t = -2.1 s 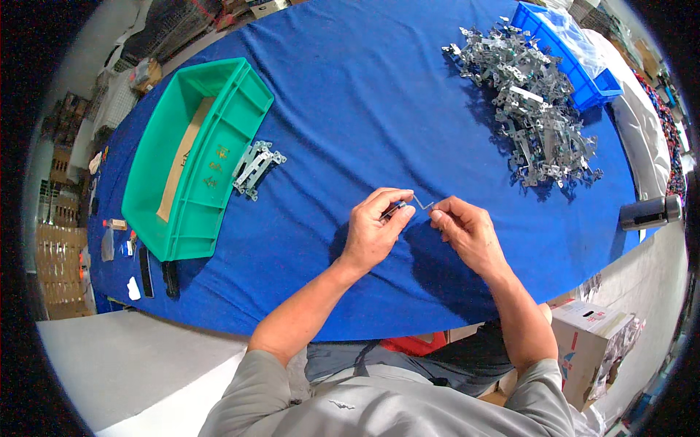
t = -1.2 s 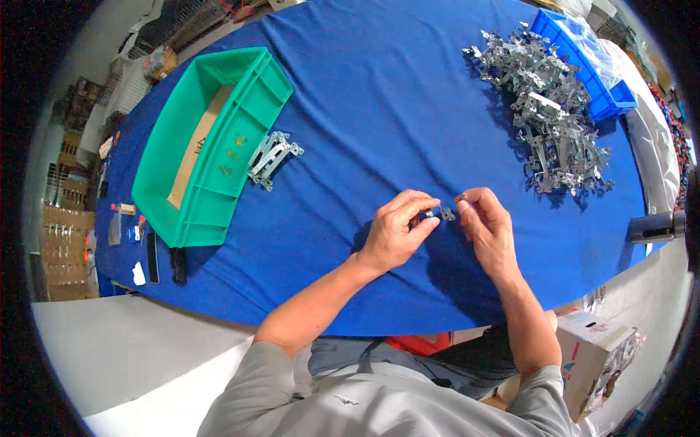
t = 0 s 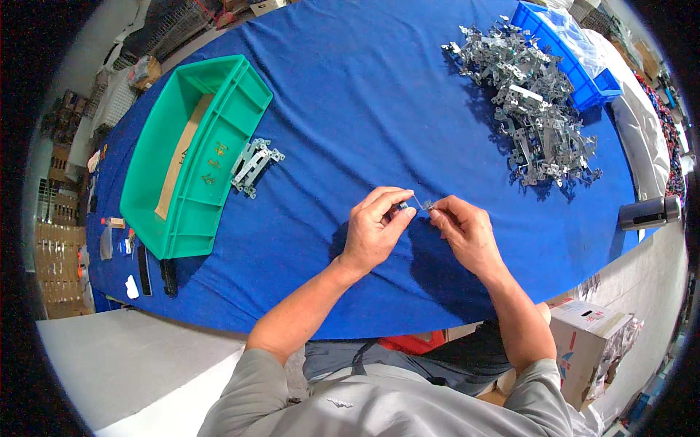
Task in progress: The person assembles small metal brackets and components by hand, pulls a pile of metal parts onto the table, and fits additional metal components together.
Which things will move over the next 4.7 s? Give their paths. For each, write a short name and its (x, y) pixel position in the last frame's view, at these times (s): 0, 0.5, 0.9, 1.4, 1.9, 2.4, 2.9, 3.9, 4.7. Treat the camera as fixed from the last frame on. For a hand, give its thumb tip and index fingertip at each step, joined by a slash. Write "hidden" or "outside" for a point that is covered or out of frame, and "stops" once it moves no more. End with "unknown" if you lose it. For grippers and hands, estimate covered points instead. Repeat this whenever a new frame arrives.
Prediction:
bent metal bracket: (409, 202) (412, 208) (379, 195) (259, 159) hidden hidden hidden hidden hidden
large pile of metal brackets: (527, 102) (527, 102) (527, 102) (527, 102) (527, 102) (530, 101) (517, 110) (515, 119) (532, 131)
thin metal pin: (430, 211) (425, 209) (448, 191) hidden hidden hidden hidden hidden hidden
left hand: (410, 208)/(411, 193) (414, 215)/(414, 199) (377, 206)/(376, 191) (284, 180)/(269, 155) (520, 135)/(540, 116) (523, 137)/(537, 137) (505, 16)/(497, 14) (527, 63)/(507, 61) (548, 98)/(566, 110)
right hand: (434, 214)/(434, 213) (432, 214)/(434, 209) (447, 200)/(447, 201) (425, 211)/(430, 207) (423, 223)/(421, 212) (412, 232)/(412, 222) (504, 236)/(506, 231) (510, 244)/(513, 239) (507, 235)/(511, 230)

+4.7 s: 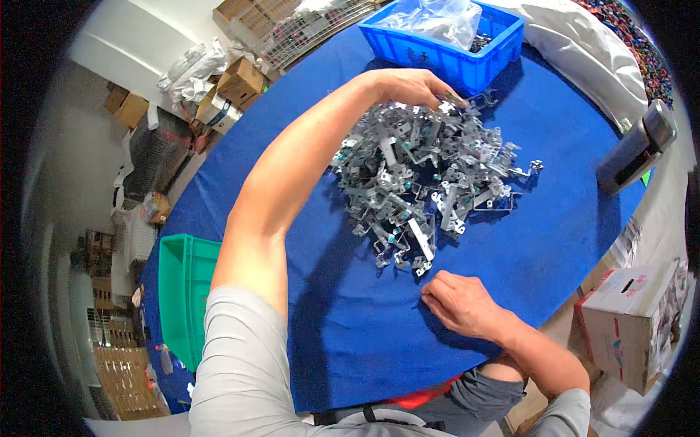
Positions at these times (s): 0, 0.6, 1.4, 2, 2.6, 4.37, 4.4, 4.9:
bent metal bracket: hidden hidden hidden (320, 269) (318, 292) (336, 301) (332, 297) (328, 292)
large pile of metal brackets: (424, 169) (407, 170) (410, 149) (404, 156) stops
thin metal pin: hidden hidden hidden (346, 270) (338, 286) (351, 275) (350, 273) (345, 298)
left hand: (430, 114)/(466, 104) (374, 193)/(357, 161) (369, 152)/(354, 117) (321, 277)/(319, 255) (313, 289)/(313, 274) (333, 304)/(332, 295) (331, 302)/(330, 293) (320, 293)/(327, 287)
right hand: (426, 302)/(429, 295) (432, 292)/(433, 285) (433, 208)/(438, 207) (349, 281)/(355, 273) (340, 293)/(346, 292) (349, 282)/(353, 283) (352, 279)/(355, 281) (346, 301)/(352, 301)

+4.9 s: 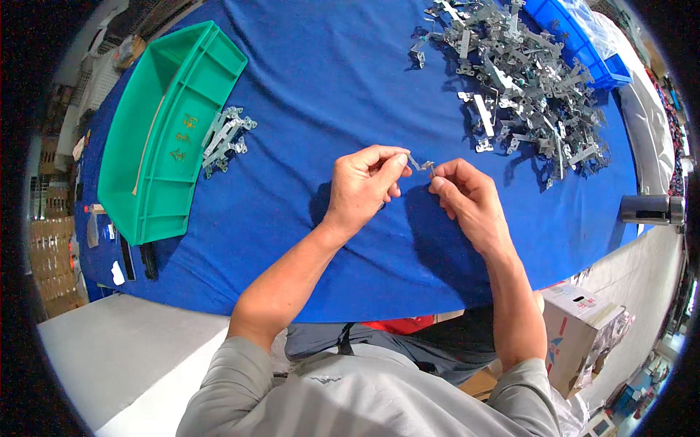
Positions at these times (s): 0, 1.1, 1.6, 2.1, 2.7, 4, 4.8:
bent metal bracket: (409, 160) (429, 176) (414, 148) (423, 165) (429, 177) (426, 171) (413, 151)
thin metal pin: (432, 175) (446, 176) (438, 167) (441, 177) (447, 174) (444, 171) (435, 171)
left hand: (401, 156)/(407, 153) (420, 187)/(428, 168) (404, 155)/(407, 143) (417, 178)/(422, 157) (421, 188)/(430, 171) (416, 181)/(423, 163) (404, 157)/(407, 147)
right hand: (437, 178)/(435, 182) (452, 165)/(444, 170) (442, 172)/(437, 177) (443, 176)/(442, 180) (449, 168)/(441, 173) (451, 171)/(435, 167) (438, 176)/(433, 179)

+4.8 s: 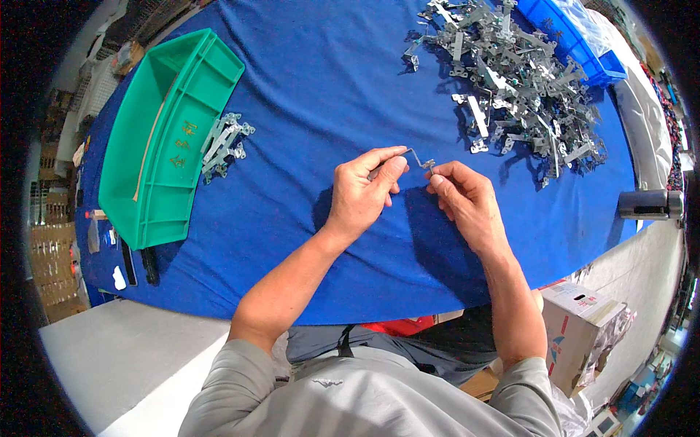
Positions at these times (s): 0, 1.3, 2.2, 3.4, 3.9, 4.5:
bent metal bracket: (409, 154) (421, 168) (422, 172) (416, 158) (424, 174) (411, 155)
thin metal pin: (431, 174) (451, 165) (439, 173) (436, 177) (439, 175) (434, 172)
left hand: (399, 160)/(403, 150) (416, 183)/(423, 165) (412, 181)/(420, 164) (405, 169)/(409, 156) (413, 182)/(421, 166) (400, 161)/(406, 150)
right hand: (434, 179)/(429, 181) (455, 160)/(449, 167) (442, 176)/(433, 177) (440, 179)/(436, 184) (442, 174)/(432, 173) (438, 177)/(432, 181)

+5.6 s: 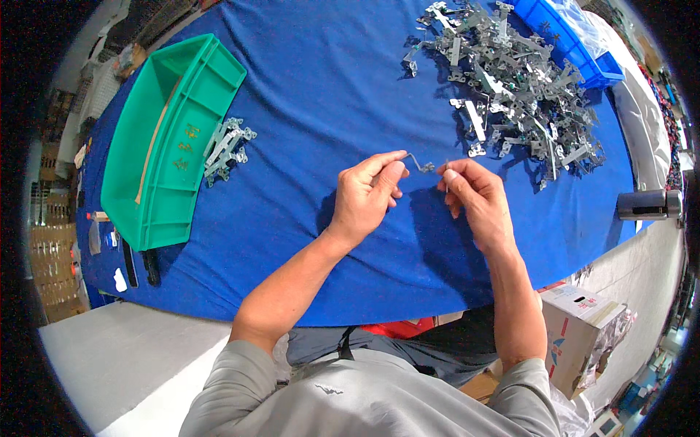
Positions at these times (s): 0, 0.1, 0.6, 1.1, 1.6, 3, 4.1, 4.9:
bent metal bracket: (409, 157) (408, 156) (419, 170) (424, 181) (411, 158) (410, 157) (418, 165) (417, 164)
thin metal pin: (446, 172) (435, 176) (436, 180) (439, 179) (435, 179) (431, 176) (453, 167) (435, 179)
left hand: (401, 167)/(406, 157) (395, 162)/(402, 153) (408, 177)/(413, 162) (415, 190)/(422, 175) (400, 167)/(405, 155) (400, 165)/(405, 156) (407, 175)/(413, 162) (404, 172)/(411, 162)
right hand: (448, 170)/(439, 174) (440, 178)/(432, 182) (439, 182)/(432, 186) (445, 173)/(438, 178) (437, 180)/(430, 183) (435, 181)/(428, 185) (457, 163)/(450, 168) (439, 180)/(435, 185)

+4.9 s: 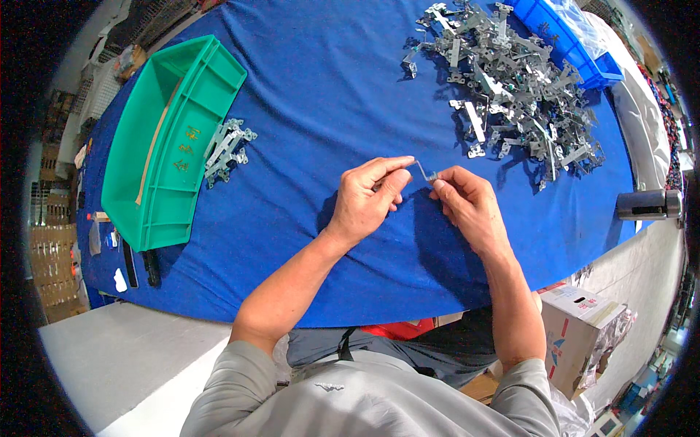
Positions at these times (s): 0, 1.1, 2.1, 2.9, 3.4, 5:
bent metal bracket: (416, 165) (410, 159) (427, 182) (413, 161) (415, 172) (420, 178)
left hand: (404, 173)/(410, 163) (397, 165)/(405, 157) (416, 196)/(426, 176) (405, 173)/(408, 157) (411, 184)/(415, 161) (415, 189)/(418, 167)
right hand: (439, 181)/(434, 187) (434, 183)/(426, 188) (443, 175)/(439, 180) (438, 182)/(431, 184) (437, 183)/(436, 180) (443, 177)/(443, 172)

